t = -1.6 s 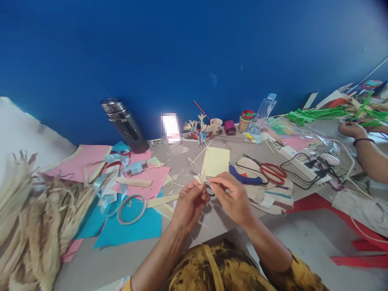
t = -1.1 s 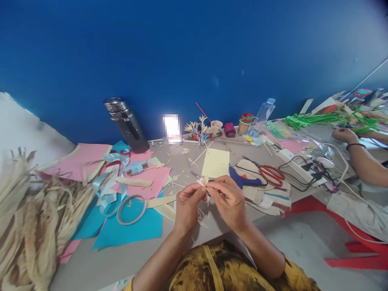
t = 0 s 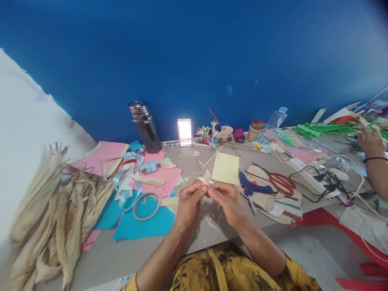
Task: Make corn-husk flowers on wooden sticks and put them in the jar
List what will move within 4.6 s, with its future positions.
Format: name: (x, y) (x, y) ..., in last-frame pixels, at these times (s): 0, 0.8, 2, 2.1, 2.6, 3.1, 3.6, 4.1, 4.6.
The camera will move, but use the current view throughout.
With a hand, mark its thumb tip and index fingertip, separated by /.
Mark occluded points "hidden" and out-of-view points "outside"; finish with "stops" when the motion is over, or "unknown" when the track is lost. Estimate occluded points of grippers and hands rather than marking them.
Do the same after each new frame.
corn-husk flower: (205, 179) (204, 179) (207, 181) (207, 184) (184, 186) (165, 172) (149, 176) stops
left hand: (208, 188)/(208, 191) (205, 187)/(203, 186) (208, 195)/(206, 189) (210, 197)/(209, 193) (192, 194)/(188, 196) (172, 178)/(169, 181) (157, 181)/(154, 186) (161, 182)/(159, 187) (157, 183)/(155, 189)
right hand: (209, 190)/(209, 198) (213, 187)/(211, 195) (213, 193)/(208, 196) (214, 196)/(209, 200) (212, 216)/(218, 222) (237, 174)/(241, 189) (194, 151)/(195, 148) (197, 154)/(198, 150) (192, 159)/(194, 156)

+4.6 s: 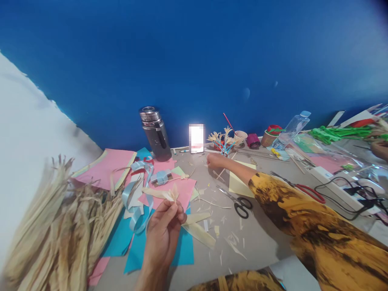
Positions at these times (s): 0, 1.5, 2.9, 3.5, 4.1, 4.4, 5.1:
corn-husk flower: (170, 196) (228, 200) (236, 206) (237, 206) (240, 210) (242, 212) (243, 213)
single corn-husk petal: (207, 164) (238, 216) hidden hidden hidden hidden hidden
left hand: (178, 204)/(175, 209) (235, 211)/(227, 213) (242, 221)/(235, 220) (243, 221)/(235, 221) (247, 224)/(240, 226) (251, 226)/(241, 218) (246, 222)/(240, 221)
right hand: (205, 167)/(206, 163) (239, 215)/(234, 212) (244, 209)/(244, 213) (244, 211)/(247, 202) (247, 219)/(246, 203) (249, 220)/(253, 208) (251, 223)/(255, 211)

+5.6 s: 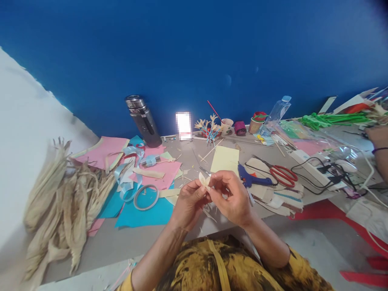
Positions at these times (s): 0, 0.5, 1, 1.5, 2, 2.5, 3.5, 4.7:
corn-husk flower: (204, 180) (208, 183) (209, 178) (208, 181) (204, 180) (203, 181) (173, 175) (192, 177)
left hand: (208, 188)/(209, 187) (208, 189)/(207, 188) (210, 186)/(209, 189) (210, 188)/(206, 192) (204, 186)/(202, 189) (201, 185)/(200, 187) (177, 181)/(175, 185) (196, 184)/(191, 186)
right hand: (211, 189)/(212, 180) (212, 187)/(212, 179) (214, 184)/(215, 171) (211, 185)/(213, 172) (216, 183)/(215, 176) (210, 189)/(210, 190) (219, 184)/(216, 183) (210, 186)/(209, 185)

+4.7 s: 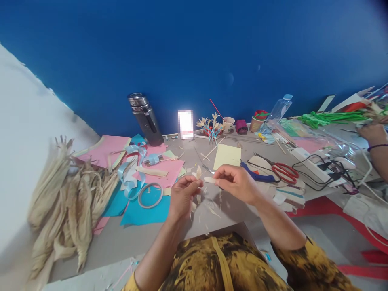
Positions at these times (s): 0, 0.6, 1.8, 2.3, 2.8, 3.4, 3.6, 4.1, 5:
corn-husk flower: (198, 174) (200, 179) (202, 185) (202, 178) (205, 177) (208, 175) (208, 177) (208, 180) (207, 182)
single corn-husk petal: (209, 179) (207, 184) (207, 187) hidden hidden hidden hidden hidden hidden
left hand: (202, 181)/(196, 183) (201, 185)/(197, 185) (202, 189)/(195, 190) (201, 183)/(193, 185) (203, 182)/(196, 184) (203, 184)/(202, 185) (207, 186)/(204, 186) (205, 186)/(202, 187) (201, 186)/(203, 186)
right hand: (216, 182)/(215, 182) (213, 186)/(210, 186) (214, 185)/(211, 185) (208, 185)/(208, 185) (203, 183)/(206, 184) (209, 181)/(213, 187) (209, 184)/(214, 188) (209, 185)/(209, 187) (211, 184)/(210, 190)

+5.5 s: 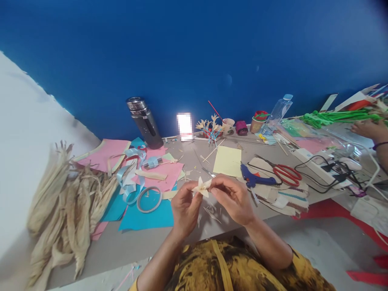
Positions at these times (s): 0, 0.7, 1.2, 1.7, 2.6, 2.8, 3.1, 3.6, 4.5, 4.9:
corn-husk flower: (202, 188) (201, 181) (205, 177) (205, 173) (213, 170) (215, 171) (217, 173) stops
blue hot glue gun: (253, 179) (253, 179) (253, 179) (254, 177) (263, 172) (260, 191) stops
left hand: (201, 191)/(202, 189) (204, 185)/(204, 183) (210, 183)/(206, 189) (209, 178)/(205, 185) (218, 177)/(212, 183) (222, 177)/(215, 182) (224, 177)/(217, 179) stops
right hand: (212, 190)/(208, 192) (209, 184)/(209, 190) (213, 180)/(214, 189) (272, 179)/(268, 175) (266, 186)/(259, 174) (264, 204)/(253, 190) (261, 205)/(251, 195) (260, 202)/(254, 198) (258, 204)/(252, 198) (259, 200)/(251, 195)

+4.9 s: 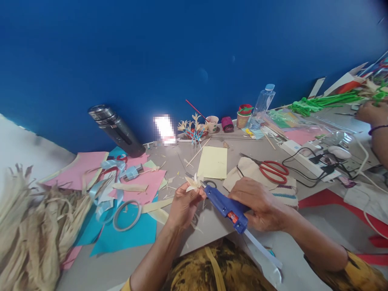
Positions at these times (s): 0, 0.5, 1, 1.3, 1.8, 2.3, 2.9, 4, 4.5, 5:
corn-husk flower: (194, 184) (188, 181) (181, 182) (182, 186) (179, 185) (178, 186) (182, 187) (184, 194) stops
blue hot glue gun: (227, 207) (225, 182) (218, 186) (208, 204) stops
left hand: (201, 189)/(197, 189) (194, 188)/(190, 196) (188, 188)/(186, 196) (188, 192)/(190, 195) (183, 192)/(183, 189) (180, 192)/(179, 193) (182, 193)/(180, 195) (179, 198)/(180, 195) (178, 203)/(176, 199) (179, 203)/(176, 197)
right hand: (235, 212)/(228, 206) (233, 186)/(230, 178) (220, 184)/(217, 183) (187, 185)/(191, 194) (185, 188)/(189, 196) (185, 192)/(188, 198) (186, 195)/(190, 201) (187, 197)/(185, 204) (184, 200)/(182, 207) (187, 202)/(182, 204)

